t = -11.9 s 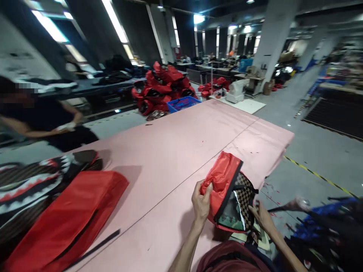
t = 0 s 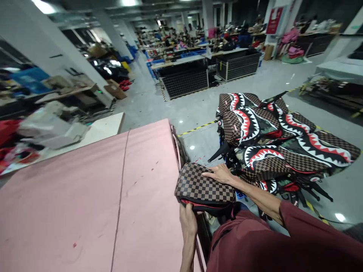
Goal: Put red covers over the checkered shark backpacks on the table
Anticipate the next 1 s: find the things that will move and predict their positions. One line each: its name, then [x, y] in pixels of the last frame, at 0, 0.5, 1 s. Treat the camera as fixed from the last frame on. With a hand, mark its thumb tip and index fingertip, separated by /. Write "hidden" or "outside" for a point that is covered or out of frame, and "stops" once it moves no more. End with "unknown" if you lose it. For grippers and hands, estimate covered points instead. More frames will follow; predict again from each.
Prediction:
checkered shark backpack with red lining: [205, 189] [250, 164] [346, 110]
left hand: [190, 199]/[192, 196] [201, 210]/[184, 198] [206, 218]/[200, 207]

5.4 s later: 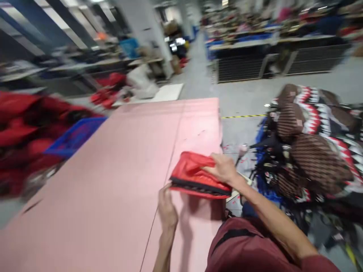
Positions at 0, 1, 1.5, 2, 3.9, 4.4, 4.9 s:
checkered shark backpack with red lining: [200, 176] [190, 195] [194, 189] [229, 192] [244, 149] [243, 153] [236, 164]
right hand: [201, 168]/[211, 164] [168, 170]/[167, 157] [197, 178]/[182, 168] [243, 176]/[236, 171] [242, 129]/[244, 139] [250, 133]/[250, 141] [238, 135]/[245, 142]

